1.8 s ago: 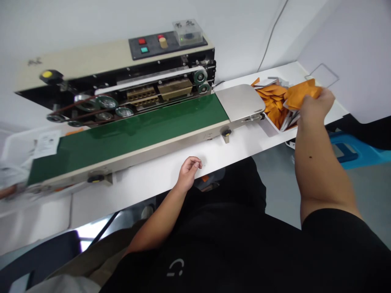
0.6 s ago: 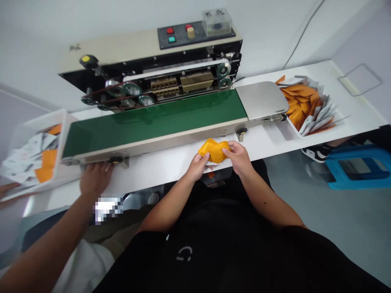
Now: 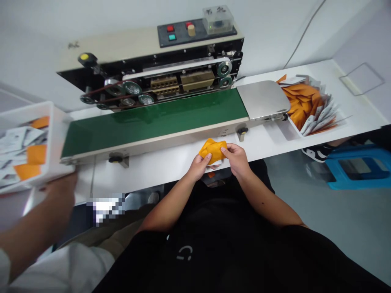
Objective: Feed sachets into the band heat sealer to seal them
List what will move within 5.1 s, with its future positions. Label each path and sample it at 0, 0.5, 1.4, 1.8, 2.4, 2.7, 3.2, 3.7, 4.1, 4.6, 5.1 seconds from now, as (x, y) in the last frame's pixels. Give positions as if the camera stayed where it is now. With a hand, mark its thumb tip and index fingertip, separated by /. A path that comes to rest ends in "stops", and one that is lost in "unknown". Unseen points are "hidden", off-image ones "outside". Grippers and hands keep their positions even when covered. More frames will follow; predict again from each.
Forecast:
orange sachet: hidden (233, 146) (250, 90) (235, 79) (67, 123) stops
orange sachet: hidden hidden hidden hidden hidden hidden hidden (222, 150) (242, 107) (241, 79) (215, 86)
right hand: (221, 148)/(222, 149) (239, 143)/(240, 144) (254, 93)/(255, 88) (248, 79)/(247, 80) (229, 89)/(231, 92) (220, 150)/(221, 145) (217, 156)/(218, 152) (222, 150)/(224, 149) (244, 112)/(250, 110) (249, 79)/(245, 84) (232, 85)/(234, 86)

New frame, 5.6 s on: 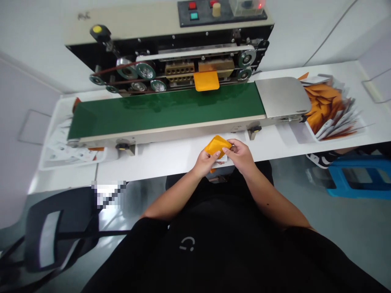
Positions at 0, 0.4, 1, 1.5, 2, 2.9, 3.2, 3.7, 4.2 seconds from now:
orange sachet: hidden hidden (221, 146) (267, 126) (274, 73) (224, 76) stops
white printed sachet: hidden hidden hidden (221, 151) (221, 151) (219, 151) (222, 147) (230, 147) (310, 63)
right hand: (223, 148)/(224, 145) (228, 146)/(230, 145) (224, 152)/(227, 152) (275, 125)/(270, 126) (276, 81)/(278, 77) (242, 128)/(242, 127) (230, 155)/(229, 152) (229, 152)/(230, 154) (272, 90)/(275, 92)

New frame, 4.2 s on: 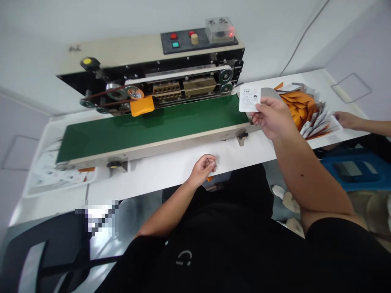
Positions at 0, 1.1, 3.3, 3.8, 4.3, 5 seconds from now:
white printed sachet: (249, 99) (116, 121) (116, 121) (116, 121) hidden hidden
bunch of orange sachets: hidden hidden (282, 93) (309, 87) (310, 94) (230, 150)
left hand: (215, 163)/(215, 161) (214, 163)/(214, 161) (217, 163)/(215, 162) (217, 163)/(215, 163) (217, 162)/(215, 161) (223, 151)/(218, 146)
right hand: (251, 103)/(254, 104) (230, 102)/(233, 105) (286, 103)/(289, 102) (310, 94)/(317, 84) (307, 107)/(315, 101) (226, 157)/(239, 137)

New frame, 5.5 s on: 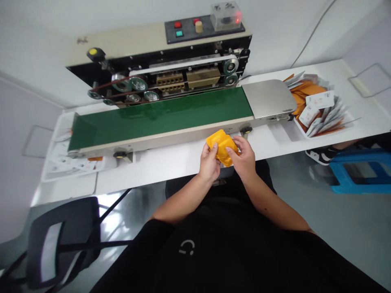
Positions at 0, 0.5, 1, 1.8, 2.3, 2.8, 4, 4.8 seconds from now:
bunch of orange sachets: (222, 147) (231, 149) (239, 149) (259, 148) (270, 143) (288, 140) (268, 142) (268, 148)
orange sachet: hidden hidden hidden hidden hidden (262, 83) (181, 77) (181, 77)
left hand: (218, 143)/(215, 140) (229, 149)/(221, 139) (243, 168)/(247, 153) (257, 166)/(260, 168) (270, 159)/(266, 161) (250, 89)/(244, 92) (258, 151)/(259, 146) (264, 141)/(264, 137)
right hand: (226, 148)/(231, 137) (238, 147)/(235, 142) (248, 144)/(237, 143) (260, 146)/(256, 143) (270, 140)/(267, 136) (294, 137)/(294, 132) (274, 139)/(272, 138) (267, 146)/(263, 139)

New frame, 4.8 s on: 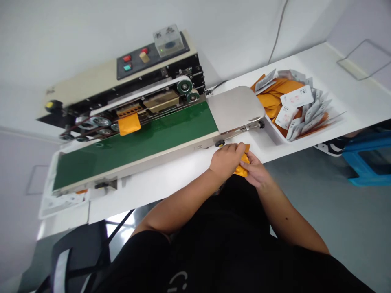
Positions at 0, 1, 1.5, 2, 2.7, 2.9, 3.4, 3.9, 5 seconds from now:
bunch of orange sachets: (243, 161) (245, 148) (245, 148) (243, 148) (249, 159) (250, 159) (247, 153) (249, 152) (241, 152)
orange sachet: hidden (204, 102) (198, 94) (134, 124) stops
orange sachet: hidden hidden hidden hidden hidden (237, 152) (234, 141) (207, 97) (84, 141)
left hand: (239, 154)/(239, 149) (193, 106)/(196, 108) (190, 103)/(193, 103) (228, 160)/(224, 159) (244, 169)/(246, 157) (239, 166)/(245, 159) (224, 148)/(230, 146) (195, 103)/(195, 104) (238, 169)/(241, 161)
right hand: (240, 161)/(239, 151) (247, 149)/(247, 137) (247, 149)/(247, 138) (245, 150)/(247, 139) (249, 160)/(248, 146) (248, 158)/(248, 144) (247, 152)/(246, 140) (249, 151)/(248, 139) (240, 151)/(243, 147)

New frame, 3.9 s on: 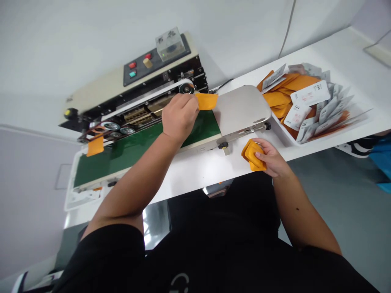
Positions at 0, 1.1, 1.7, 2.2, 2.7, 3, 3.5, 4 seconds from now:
bunch of orange sachets: (254, 155) (245, 155) (245, 158) (243, 157) (245, 151) (244, 151) (244, 152) (240, 152)
orange sachet: (206, 101) (89, 150) (89, 150) (89, 150) (89, 150) (89, 150) (89, 150) hidden
orange sachet: hidden hidden hidden hidden (205, 105) (203, 99) (195, 101) (168, 116)
left hand: (196, 107)/(197, 107) (242, 173)/(245, 165) (243, 163)/(244, 153) (236, 162)/(242, 157) (195, 110)/(199, 107) (192, 102)/(196, 103) (195, 105)/(193, 101) (239, 170)/(242, 162)
right hand: (254, 154)/(254, 141) (245, 154)/(248, 150) (248, 158)/(246, 149) (244, 155)/(245, 148) (247, 149)/(246, 143) (247, 149)/(246, 143) (247, 149)/(246, 143) (242, 155)/(243, 150)

